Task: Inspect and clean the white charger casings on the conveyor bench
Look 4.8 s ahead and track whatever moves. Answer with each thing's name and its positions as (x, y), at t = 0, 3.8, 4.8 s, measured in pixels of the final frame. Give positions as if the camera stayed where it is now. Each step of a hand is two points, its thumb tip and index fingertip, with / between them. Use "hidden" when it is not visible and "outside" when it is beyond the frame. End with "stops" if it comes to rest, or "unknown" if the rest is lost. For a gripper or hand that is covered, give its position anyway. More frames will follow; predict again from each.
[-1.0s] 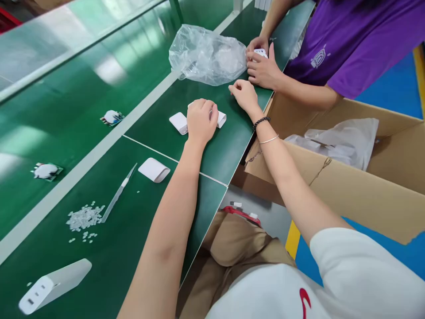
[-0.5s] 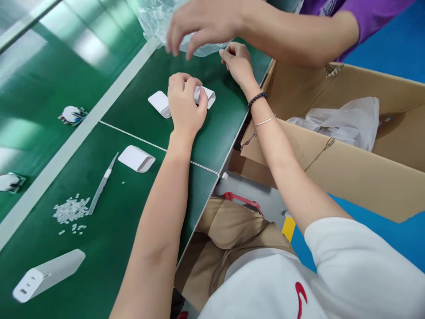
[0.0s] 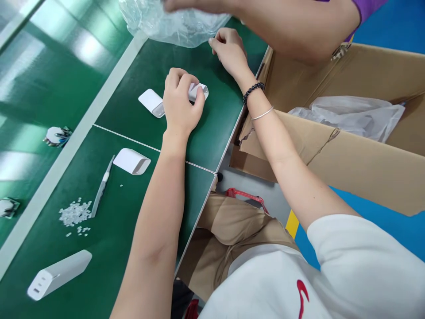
white charger casing: hidden (236, 206) (211, 50)
left hand: (200, 90)/(196, 86) (240, 127)/(246, 110) (230, 178)/(239, 180)
right hand: (211, 41)/(216, 52) (232, 214)/(232, 209) (205, 52)/(214, 41)

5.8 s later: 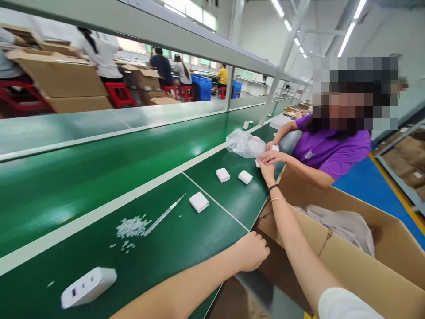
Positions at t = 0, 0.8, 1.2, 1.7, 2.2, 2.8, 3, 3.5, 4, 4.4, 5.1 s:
white charger casing with ports: (88, 287) (88, 287) (88, 287) (88, 287) (87, 297) (90, 307) (82, 313) (95, 299) (98, 305) (94, 309) (102, 301)
white charger casing: (199, 202) (199, 202) (204, 231) outside (38, 315) (62, 313) (68, 309) (80, 302) (85, 302) (84, 308) (80, 306)
left hand: (264, 258)/(262, 255) (204, 248)/(202, 230) (203, 240)/(200, 234) outside outside outside/(75, 295) outside/(76, 286) outside/(73, 279) outside/(73, 282) outside/(91, 285) (103, 315)/(111, 283)

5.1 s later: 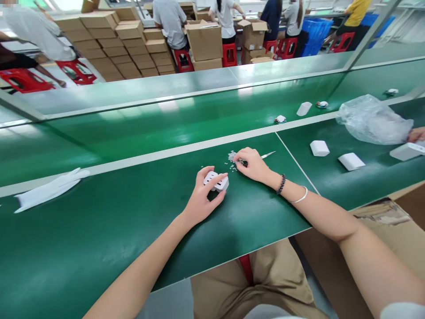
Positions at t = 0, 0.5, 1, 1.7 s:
white charger casing with ports: (222, 183) (219, 183) (226, 183) (224, 174)
white charger casing: (211, 180) (211, 177) (224, 172) (225, 164)
left hand: (221, 190)/(226, 177) (222, 192)/(224, 177) (236, 183)/(233, 173) (243, 174)/(223, 148)
right hand: (237, 163)/(233, 164) (231, 164)/(231, 167) (231, 160)/(229, 161) (230, 157)/(229, 158)

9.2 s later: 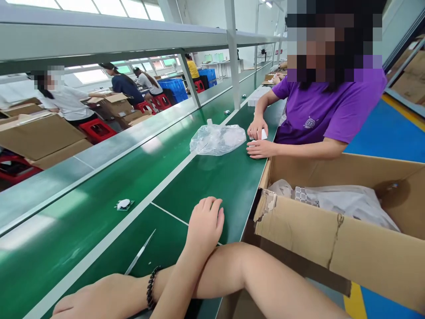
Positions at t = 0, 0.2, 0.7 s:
left hand: (219, 207)/(222, 204) (220, 218)/(224, 216) outside/(187, 298)

